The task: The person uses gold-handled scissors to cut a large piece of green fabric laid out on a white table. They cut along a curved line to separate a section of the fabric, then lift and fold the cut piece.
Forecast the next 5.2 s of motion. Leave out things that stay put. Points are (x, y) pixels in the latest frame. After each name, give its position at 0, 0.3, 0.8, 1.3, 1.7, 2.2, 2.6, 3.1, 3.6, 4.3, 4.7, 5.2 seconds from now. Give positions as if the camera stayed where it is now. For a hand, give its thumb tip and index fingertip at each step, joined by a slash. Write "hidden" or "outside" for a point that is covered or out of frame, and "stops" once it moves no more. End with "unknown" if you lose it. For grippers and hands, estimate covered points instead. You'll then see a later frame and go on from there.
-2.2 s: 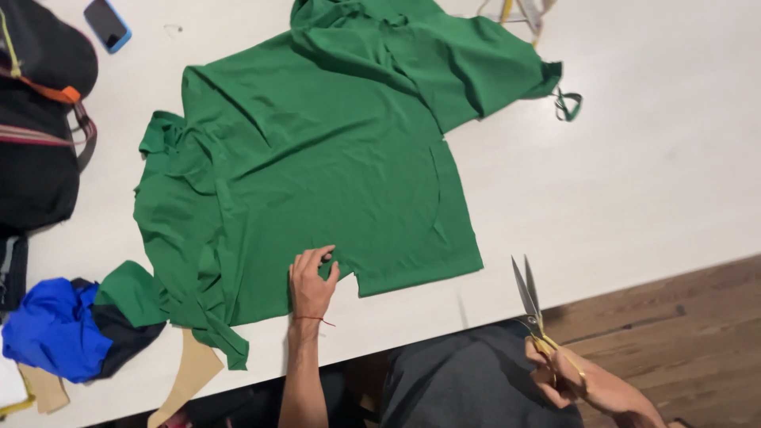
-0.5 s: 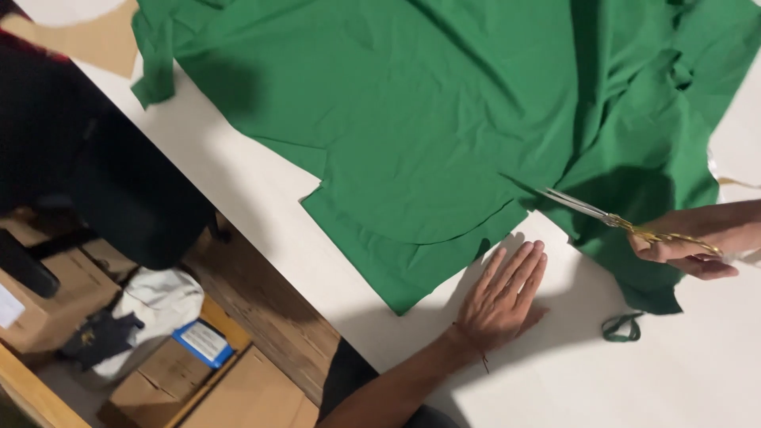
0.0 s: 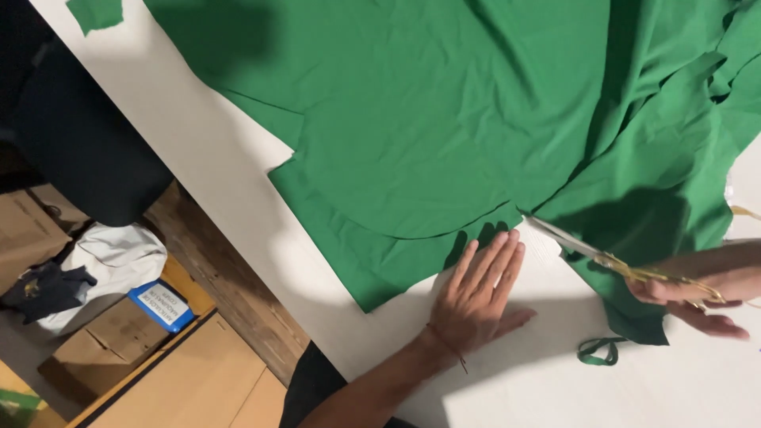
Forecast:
gold-handled scissors: hidden hidden (618, 214) (612, 189) (605, 182) (603, 181) (600, 181) (602, 180) (602, 181) (597, 182) stops

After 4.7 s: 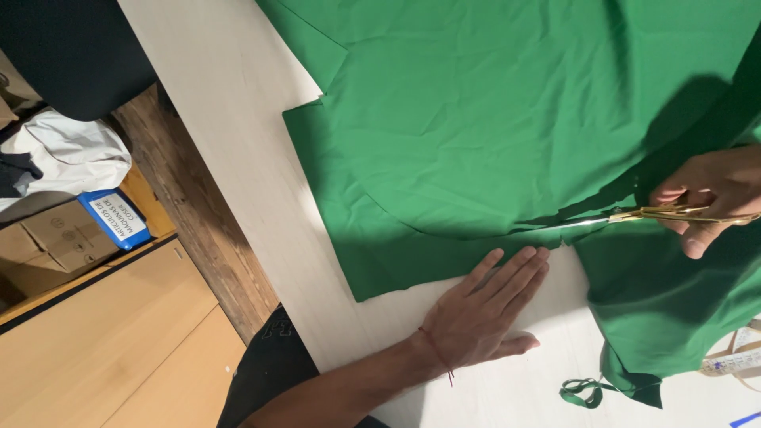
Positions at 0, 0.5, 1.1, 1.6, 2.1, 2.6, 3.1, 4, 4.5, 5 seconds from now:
gold-handled scissors: (630, 216) (628, 215) (621, 218) (620, 219) (614, 220) (609, 221) (606, 221) (599, 227) (593, 230) (588, 235)
right hand: (683, 255)/(688, 229) (677, 253)/(685, 227) (671, 258)/(677, 228) (670, 258)/(674, 230) (664, 257)/(671, 230) (653, 257)/(671, 234) (646, 257)/(667, 235) (639, 266)/(660, 246) (631, 271)/(650, 252) (625, 276)/(646, 257)

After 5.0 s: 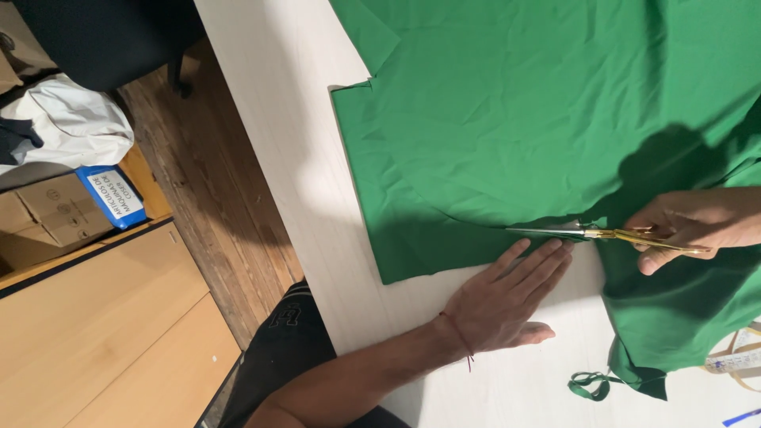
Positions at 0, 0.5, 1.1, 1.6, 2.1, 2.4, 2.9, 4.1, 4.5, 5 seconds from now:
gold-handled scissors: (603, 234) (595, 237) (588, 240) (582, 242) (578, 242) (575, 240) (569, 242) (560, 249) (554, 251) (551, 251)
right hand: (637, 274)/(657, 257) (627, 277)/(645, 263) (628, 285)/(639, 265) (622, 284)/(638, 268) (619, 284)/(632, 268) (603, 279)/(623, 276) (597, 281)/(625, 273) (583, 286)/(609, 286) (579, 293)/(602, 286) (577, 298)/(600, 284)

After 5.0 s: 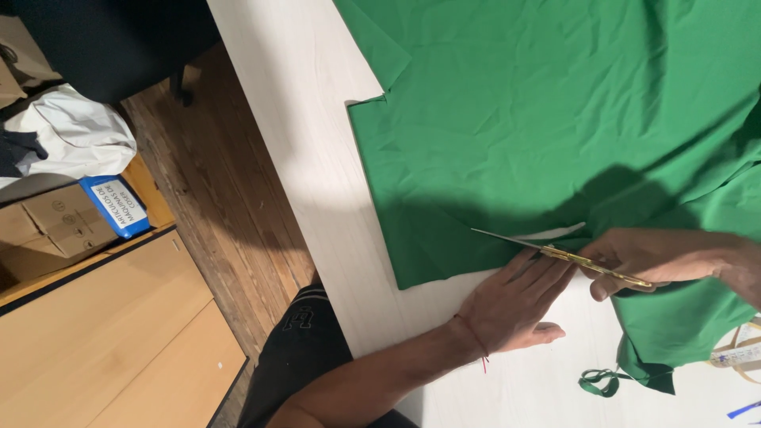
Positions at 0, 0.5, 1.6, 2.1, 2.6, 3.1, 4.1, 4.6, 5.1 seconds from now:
gold-handled scissors: (559, 254) (556, 256) (546, 259) (538, 259) (534, 259) (540, 262) (644, 413) hidden hidden
left hand: (563, 331)/(574, 264) (561, 331)/(574, 264) (559, 331)/(575, 266) (558, 330)/(575, 271) (558, 331)/(586, 268) (560, 332)/(585, 268) (435, 220)/(435, 182) (356, 152)/(378, 100) (359, 137)/(373, 92)
right hand: (586, 299)/(607, 285) (579, 299)/(599, 290) (568, 300)/(581, 302) (560, 293)/(583, 306) (555, 292)/(565, 307) (568, 298)/(585, 305) outside unknown

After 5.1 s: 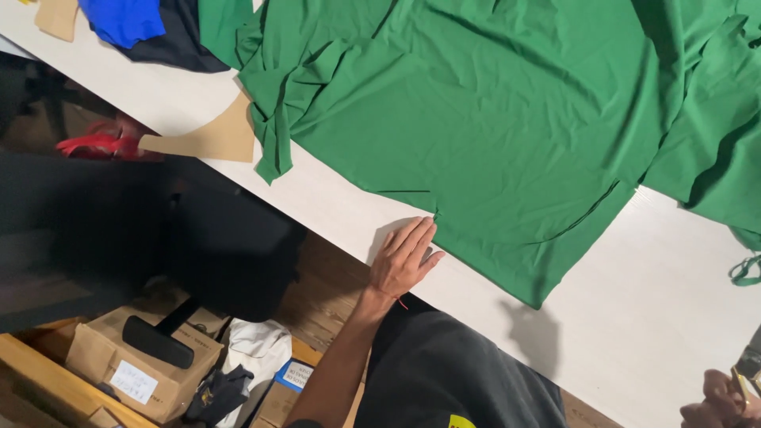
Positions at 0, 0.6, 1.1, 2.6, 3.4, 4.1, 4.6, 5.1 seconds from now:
gold-handled scissors: hidden (739, 398) outside (597, 382) (516, 293) (357, 195) (381, 174) (392, 173)
left hand: (444, 251)/(434, 226) (432, 239)/(444, 239) (615, 344)/(637, 340) (363, 259)/(370, 251) (412, 218)/(411, 207) (411, 170)/(414, 165) stops

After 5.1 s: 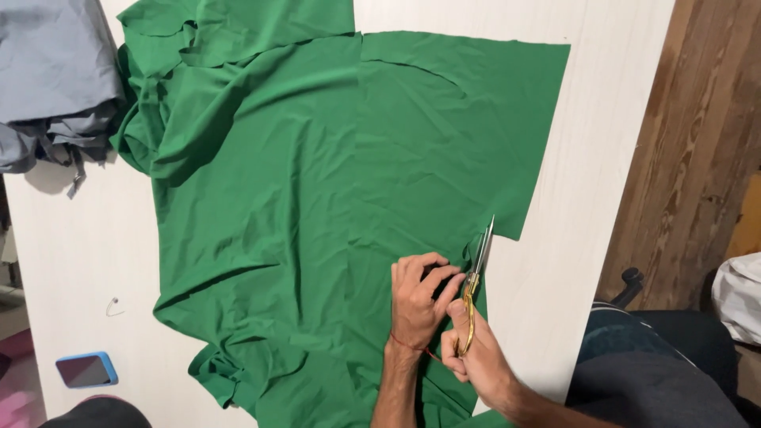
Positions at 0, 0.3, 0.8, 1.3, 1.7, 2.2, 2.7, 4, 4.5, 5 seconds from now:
gold-handled scissors: (472, 285) (471, 282) (471, 280) (469, 280) (467, 281) (469, 280) (469, 278) (476, 271) (478, 264) (481, 262)
left hand: (462, 273)/(457, 269) (461, 274)/(447, 268) (461, 272)/(440, 261) stops
right hand: (453, 302)/(443, 328) (450, 300)/(432, 310) (450, 299)/(437, 317) (450, 298)/(435, 316) (445, 299)/(435, 318) (447, 297)/(440, 322) (447, 295)/(438, 317) (455, 285)/(443, 306) (460, 279)/(449, 305) (459, 277)/(449, 303)

